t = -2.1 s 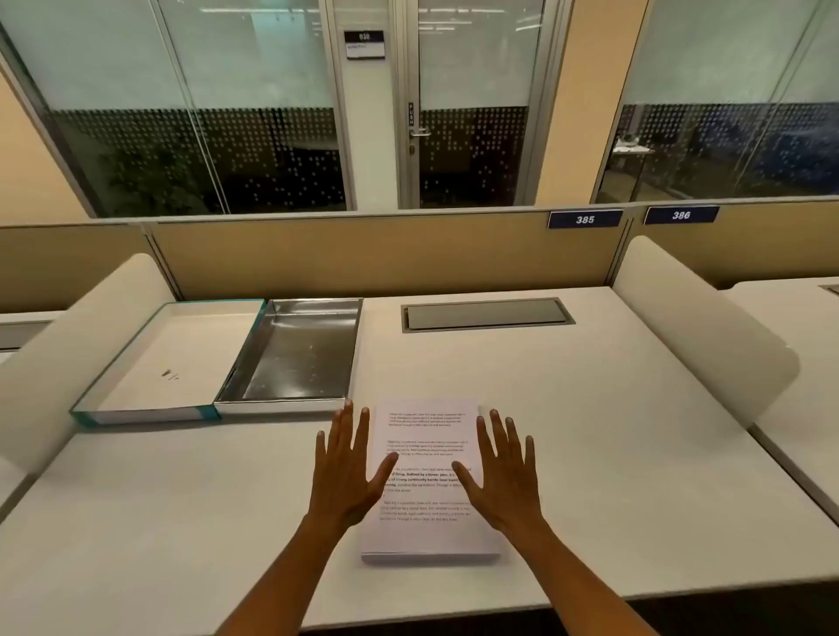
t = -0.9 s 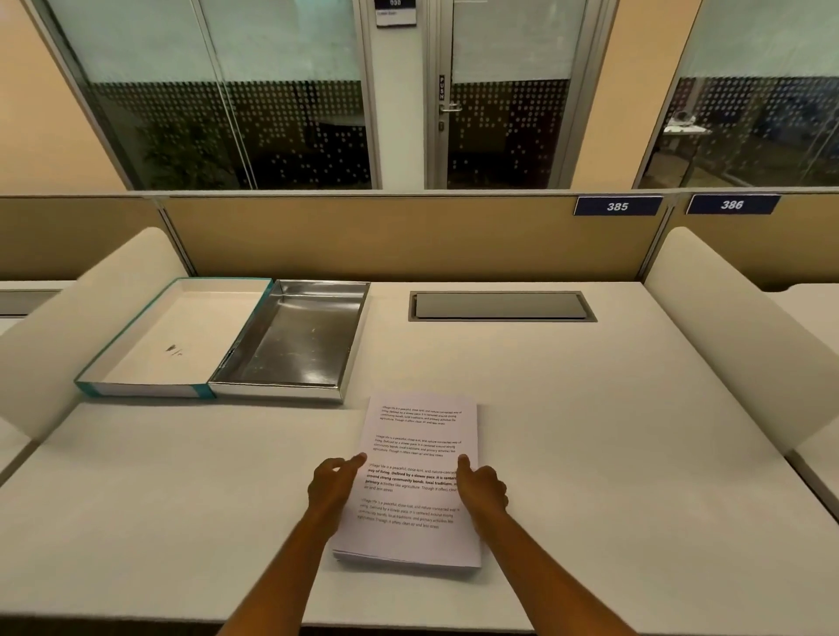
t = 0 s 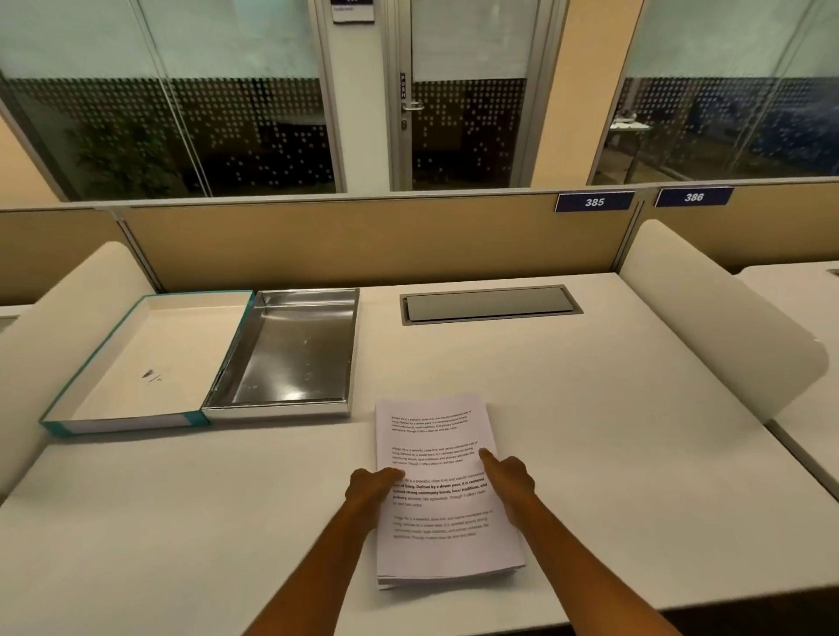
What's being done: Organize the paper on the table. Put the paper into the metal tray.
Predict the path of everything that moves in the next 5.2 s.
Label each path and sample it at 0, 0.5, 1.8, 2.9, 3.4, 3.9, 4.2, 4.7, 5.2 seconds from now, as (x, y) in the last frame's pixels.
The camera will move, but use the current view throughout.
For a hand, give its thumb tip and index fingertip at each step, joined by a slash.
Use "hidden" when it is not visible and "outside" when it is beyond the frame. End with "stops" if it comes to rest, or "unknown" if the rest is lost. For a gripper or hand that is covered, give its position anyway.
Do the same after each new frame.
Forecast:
stack of printed paper: (440, 480) (436, 478) (462, 426) (469, 432) (457, 428) (453, 418) (424, 414) (337, 393) (285, 346)
left hand: (408, 479)/(392, 484) (398, 483)/(387, 481) (407, 423)/(398, 422) (392, 351)/(411, 375) (402, 461)/(394, 433) (394, 446)/(392, 424) (373, 443)/(367, 423) (284, 412)/(287, 402) (238, 360)/(246, 353)
right hand: (482, 448)/(491, 470) (485, 470)/(484, 475) (519, 423)/(521, 406) (544, 351)/(520, 362) (514, 444)/(516, 414) (510, 432)/(510, 412) (481, 420)/(479, 402) (389, 389)/(388, 379) (329, 344)/(331, 342)

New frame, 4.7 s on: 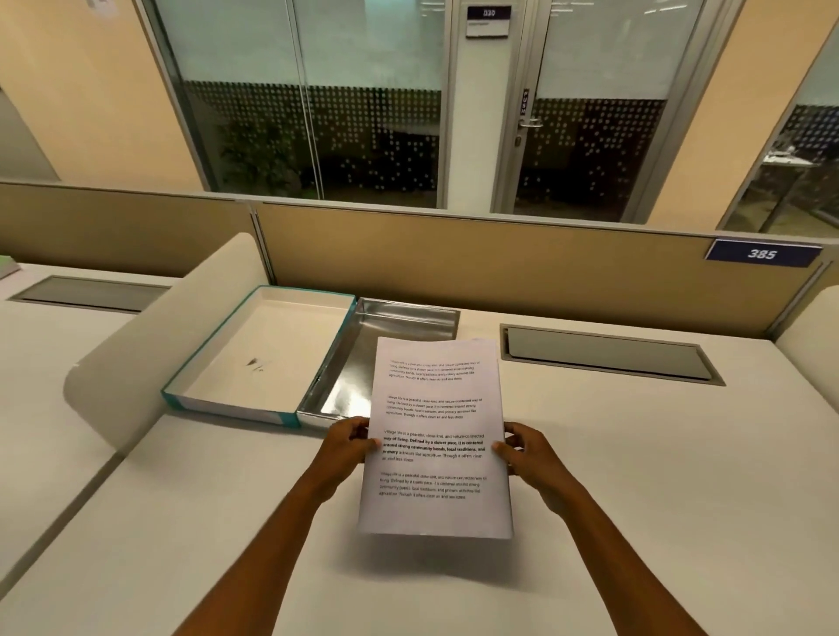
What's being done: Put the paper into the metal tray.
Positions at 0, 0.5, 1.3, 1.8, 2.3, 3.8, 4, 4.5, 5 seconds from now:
stack of printed paper: (437, 433) (392, 371) (389, 369) (387, 366) (388, 368) (391, 366) (386, 364) stops
left hand: (379, 441)/(383, 429) (338, 370)/(347, 365) (361, 381)/(353, 349) (355, 410)/(352, 373) (347, 411)/(346, 376) (357, 402)/(348, 364) (358, 393)/(353, 349) (331, 367)/(317, 346) (223, 386)/(190, 397)
right hand: (494, 440)/(492, 427) (430, 371)/(431, 369) (404, 379)/(419, 363) (398, 387)/(432, 378) (419, 371)/(421, 388) (376, 403)/(421, 381) (385, 387)/(423, 362) (407, 386)/(447, 368) (340, 388)/(374, 360)

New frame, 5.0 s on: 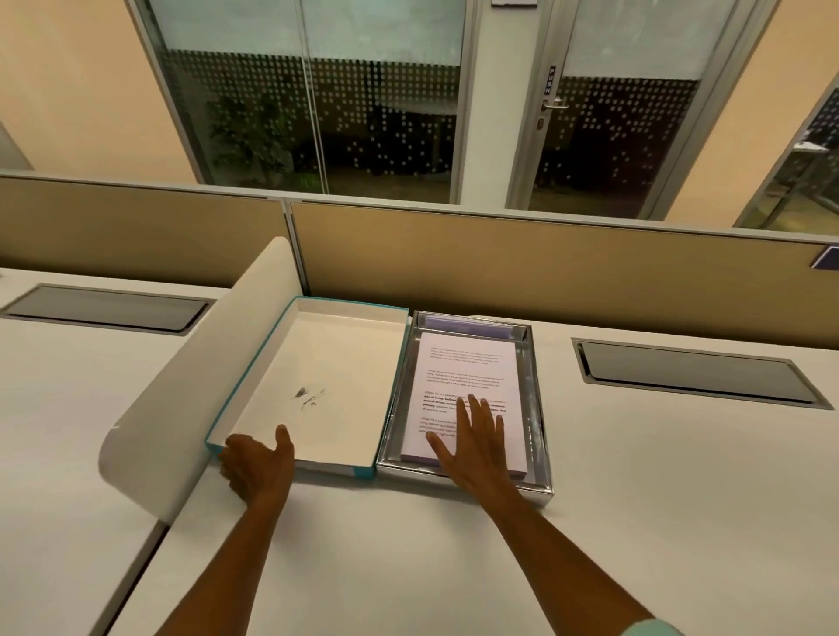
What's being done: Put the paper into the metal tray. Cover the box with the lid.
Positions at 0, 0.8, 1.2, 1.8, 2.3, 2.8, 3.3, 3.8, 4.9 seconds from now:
teal and white box lid: (319, 384) (317, 369) (343, 338) (452, 365) (458, 368) (468, 383) (467, 388) (467, 391) (464, 404)
left hand: (285, 435)/(245, 448) (301, 431)/(274, 424) (347, 418)/(302, 396) (439, 471)/(438, 421) (404, 410)/(383, 408) (386, 435)/(388, 439) (408, 435)/(384, 408) (438, 442)/(415, 403) (447, 365)/(429, 338)
right hand: (429, 434)/(460, 395) (464, 426)/(491, 398) (520, 432)/(549, 412) (567, 428)/(595, 404) (531, 421)/(535, 422) (546, 441)/(541, 451) (538, 438)/(557, 419) (500, 446)/(523, 414) (490, 366)/(515, 343)

